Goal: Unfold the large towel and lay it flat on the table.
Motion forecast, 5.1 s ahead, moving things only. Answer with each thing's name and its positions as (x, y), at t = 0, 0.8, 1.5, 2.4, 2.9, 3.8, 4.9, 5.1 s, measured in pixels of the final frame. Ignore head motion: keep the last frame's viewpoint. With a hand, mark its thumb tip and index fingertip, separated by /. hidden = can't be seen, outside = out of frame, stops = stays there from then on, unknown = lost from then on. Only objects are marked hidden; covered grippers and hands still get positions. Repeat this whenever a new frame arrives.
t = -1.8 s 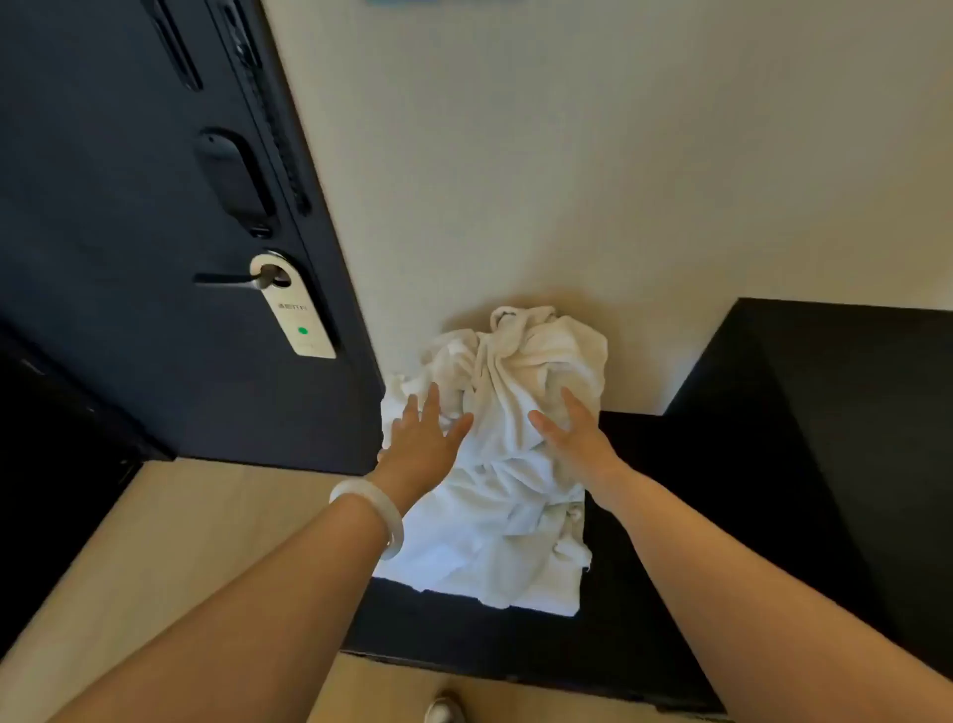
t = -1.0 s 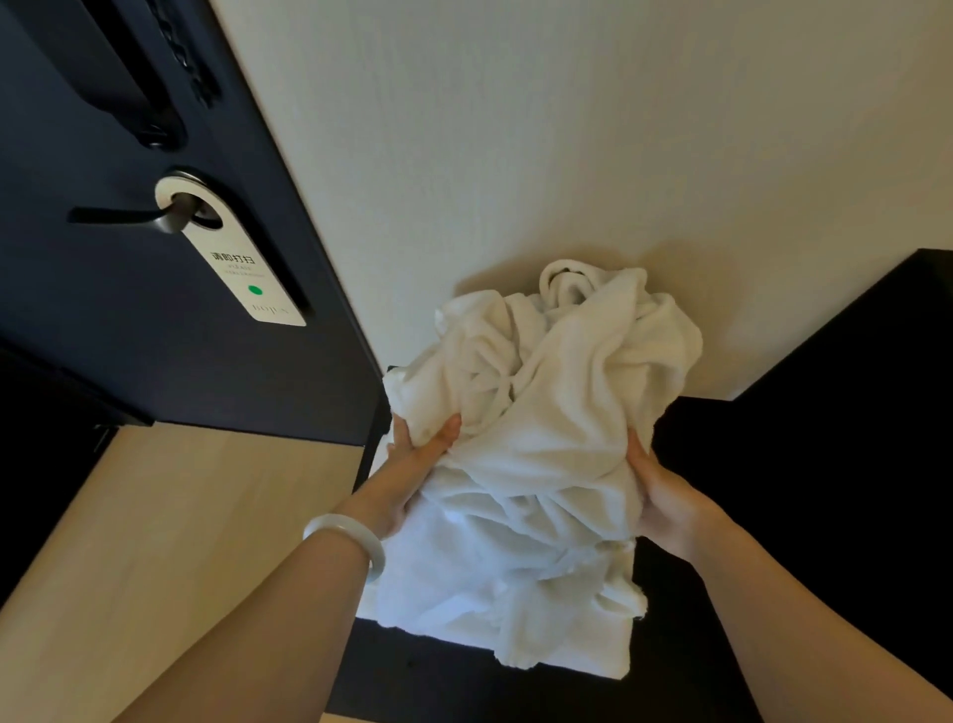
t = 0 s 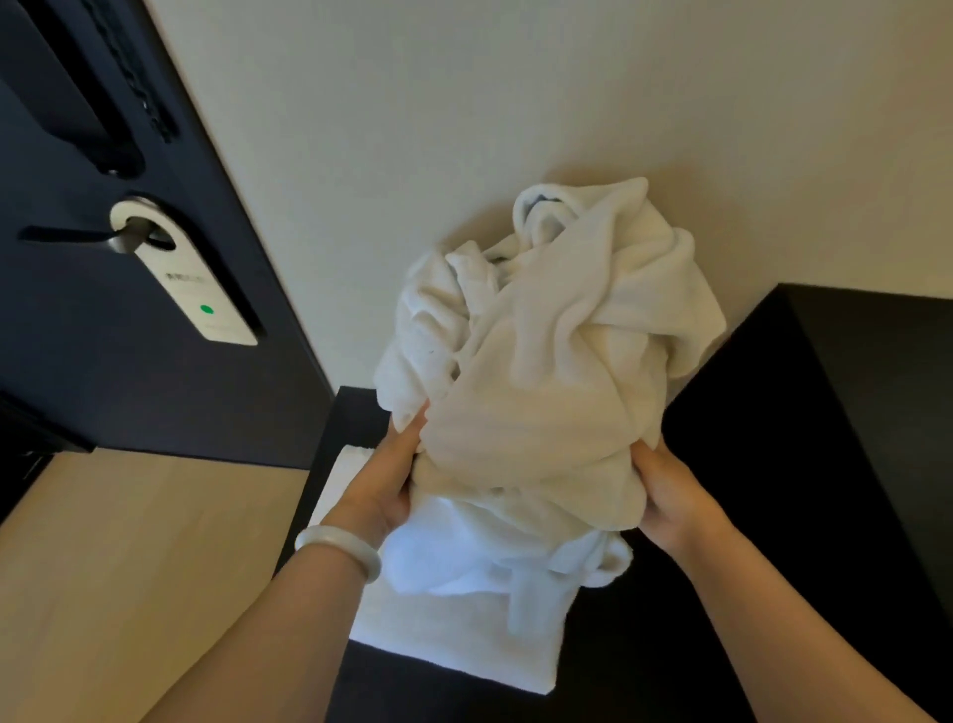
large white towel: (543, 350) (629, 396) (616, 388) (603, 407) (603, 407) (603, 407) outside hidden
crumpled white cloth: (499, 544) (635, 557) (609, 556) (584, 557) stops
folded white towel: (447, 619) (447, 619) (447, 619) (397, 551) (376, 587) (377, 528) stops
left hand: (440, 398)/(443, 390) (534, 397)/(512, 393) (561, 435)/(534, 383) (376, 596)/(360, 548) (368, 605)/(346, 555) (547, 466)/(517, 389) outside unknown
right hand: (610, 420)/(609, 390) (734, 386)/(785, 349) (628, 412)/(668, 358) (391, 633)/(413, 549) (388, 627)/(396, 551) (592, 429)/(627, 347) unknown

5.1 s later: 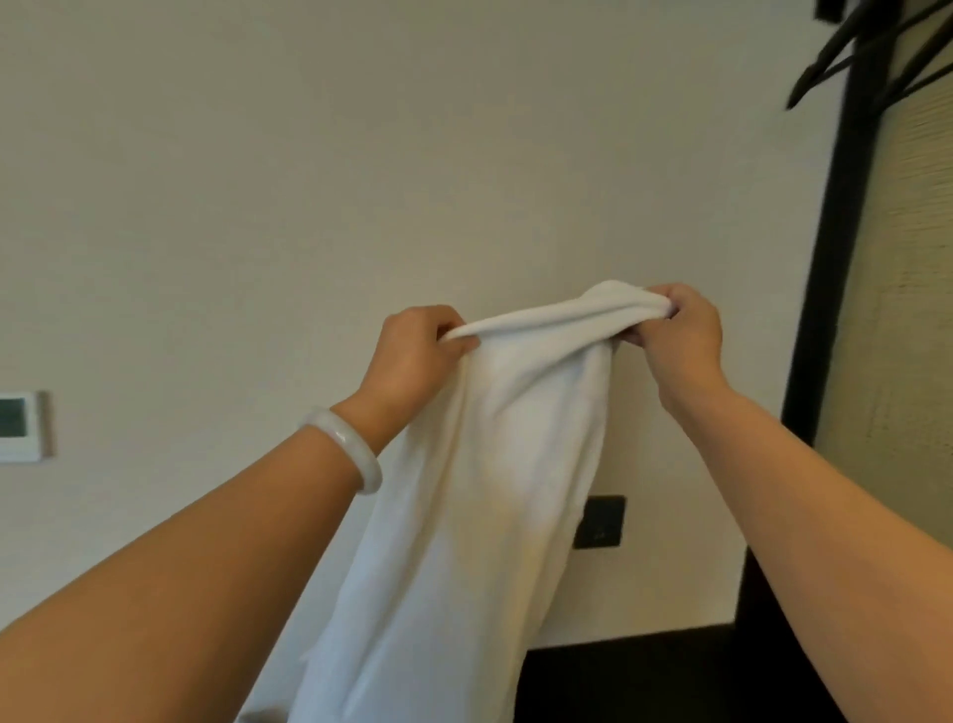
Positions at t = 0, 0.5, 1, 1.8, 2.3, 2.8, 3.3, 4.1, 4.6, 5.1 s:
large white towel: (476, 499) outside outside (578, 535) outside outside (629, 670) outside outside outside
left hand: (468, 339)/(466, 349) (543, 715)/(549, 716) (491, 587)/(499, 590) (502, 340)/(497, 340) (612, 720)/(588, 682) outside (507, 453)/(517, 468) outside outside outside
right hand: (630, 327)/(634, 307) outside/(690, 703) (707, 638)/(704, 643) (701, 387)/(723, 397) (604, 667)/(588, 672) outside/(678, 700) (716, 476)/(723, 467) (654, 687)/(644, 641) outside outside

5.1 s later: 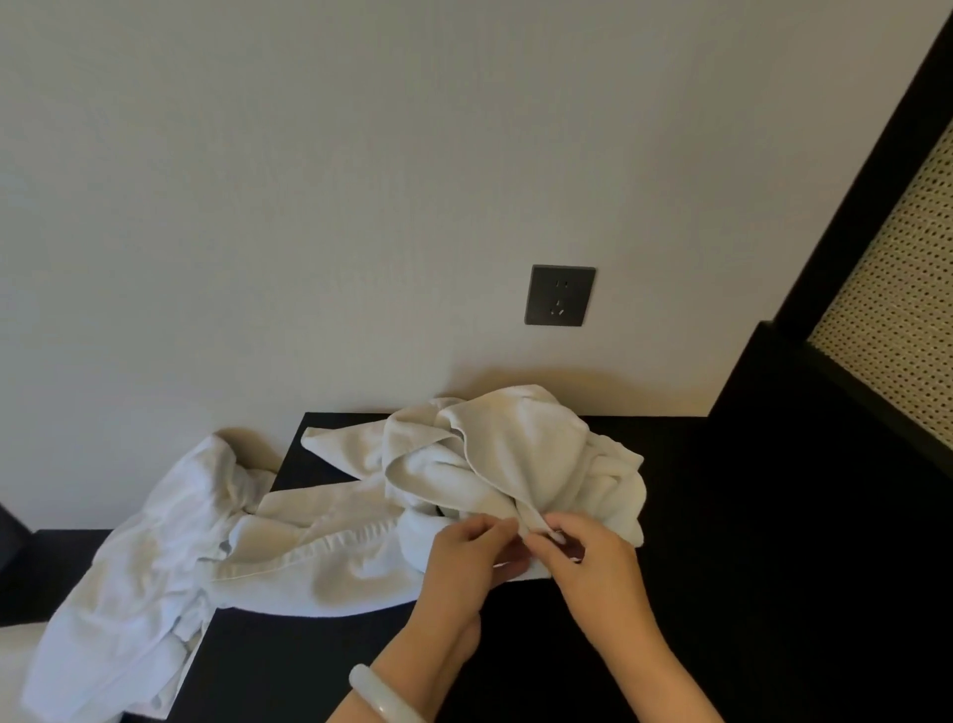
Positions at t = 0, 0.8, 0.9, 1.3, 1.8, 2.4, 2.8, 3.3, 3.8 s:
large white towel: (469, 484) (479, 486) (481, 485) (474, 483) (475, 481) (469, 486) (464, 513) (507, 535) (502, 534)
left hand: (511, 524)/(527, 538) (426, 460)/(421, 392) (421, 442)/(433, 389) (422, 431)/(441, 403) (424, 413)/(429, 418) (368, 404)/(409, 399) (327, 450)/(327, 433) (508, 497)/(490, 460) (438, 464)/(456, 477)
right hand: (523, 537)/(522, 529) (586, 511)/(578, 496) (595, 502)/(590, 488) (585, 483)/(581, 464) (585, 470)/(586, 451) (618, 457)/(620, 434) (672, 485)/(669, 465) (703, 517)/(697, 503) (727, 524)/(720, 511)

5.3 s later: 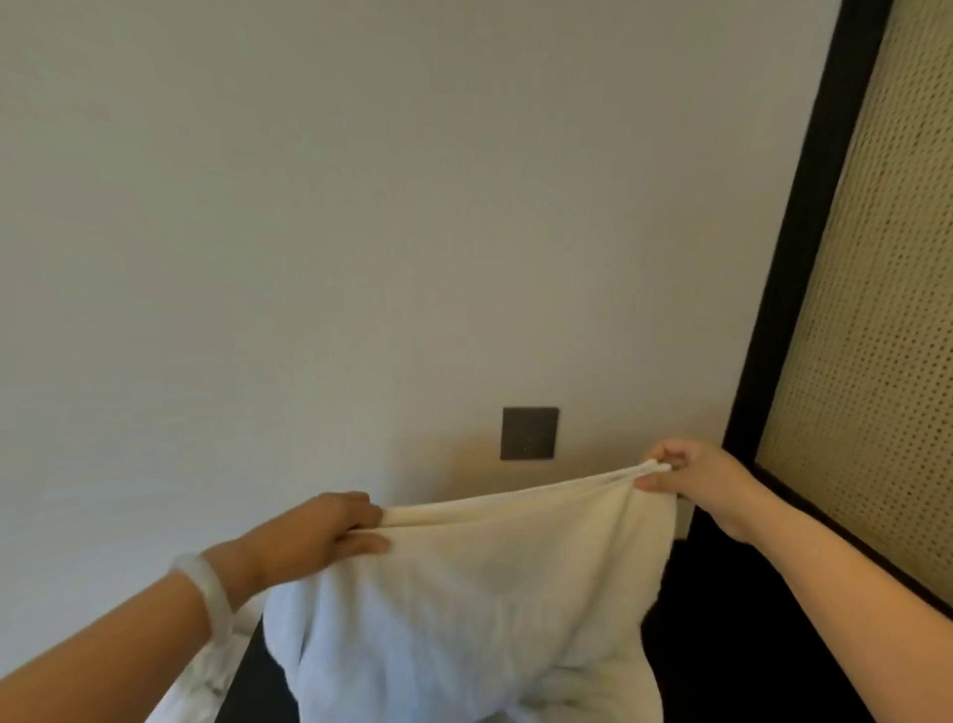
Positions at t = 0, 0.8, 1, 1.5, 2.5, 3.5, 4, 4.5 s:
large white towel: (476, 604) (471, 626) (473, 623) (483, 552) (517, 229) (504, 494) (474, 654) outside
left hand: (393, 540)/(364, 548) (374, 574)/(411, 573) (373, 576)/(414, 574) (412, 478)/(399, 487) (412, 38)/(349, 31) (389, 351)/(390, 360) outside outside
right hand: (636, 483)/(639, 477) (626, 496)/(627, 492) (631, 490)/(630, 481) (653, 436)/(653, 431) (814, 19)/outside (697, 369)/(702, 367) (745, 672)/(739, 672) outside

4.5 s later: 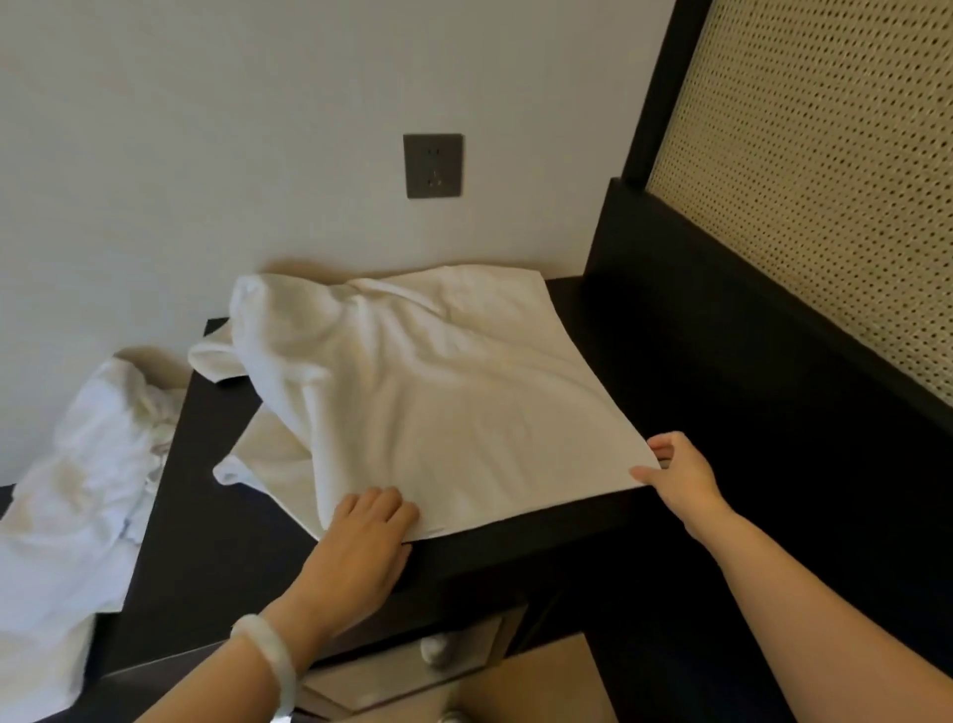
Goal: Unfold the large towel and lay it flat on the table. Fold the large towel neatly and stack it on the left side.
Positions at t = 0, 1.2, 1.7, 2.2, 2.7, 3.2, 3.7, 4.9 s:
large white towel: (432, 402) (440, 410) (441, 408) (438, 410) (439, 412) (449, 414) (413, 434) (409, 442)
left hand: (403, 550)/(411, 537) (439, 549)/(442, 552) (431, 541)/(438, 548) (433, 562)/(438, 565) (238, 526)/(190, 477) (304, 478)/(289, 474) (173, 624)/(173, 603) (293, 531)/(278, 486)
right hand: (634, 472)/(647, 446) (507, 555)/(508, 551) (512, 533)/(509, 536) (514, 544)/(517, 555) (419, 463)/(430, 424) (472, 466)/(489, 429) (447, 468)/(462, 425) (420, 493)/(432, 444)

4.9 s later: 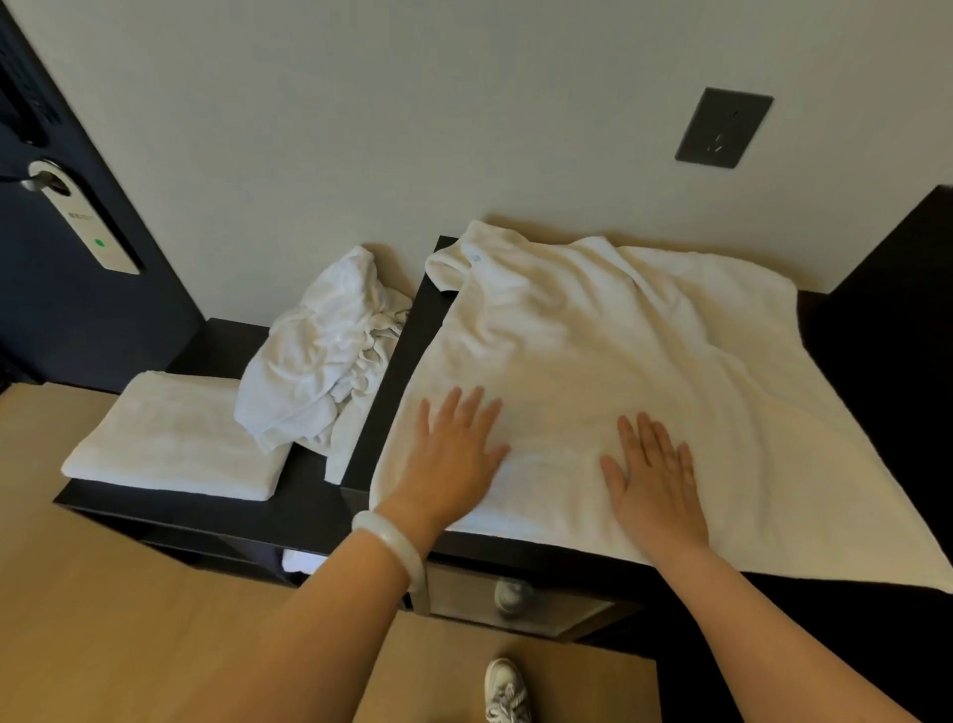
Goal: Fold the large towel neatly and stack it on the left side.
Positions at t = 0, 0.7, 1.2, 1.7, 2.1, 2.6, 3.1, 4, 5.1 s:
large white towel: (618, 402) (613, 414) (607, 413) (605, 412) (590, 409) (614, 421) (635, 427) (580, 374) (590, 348)
left hand: (499, 440)/(490, 397) (432, 364)/(405, 363) (390, 340)/(384, 361) (570, 409)/(545, 382) (567, 416)/(545, 386) (573, 445)/(561, 407) (571, 447)/(556, 411) (434, 322)/(429, 326) (462, 245)/(472, 261)
right hand: (609, 454)/(628, 414) (630, 415)/(627, 388) (620, 417)/(634, 377) (619, 416)/(638, 381) (745, 430)/(762, 401) (749, 448)/(762, 424) (682, 462)/(689, 440) (583, 351)/(585, 350) (609, 298)/(606, 316)

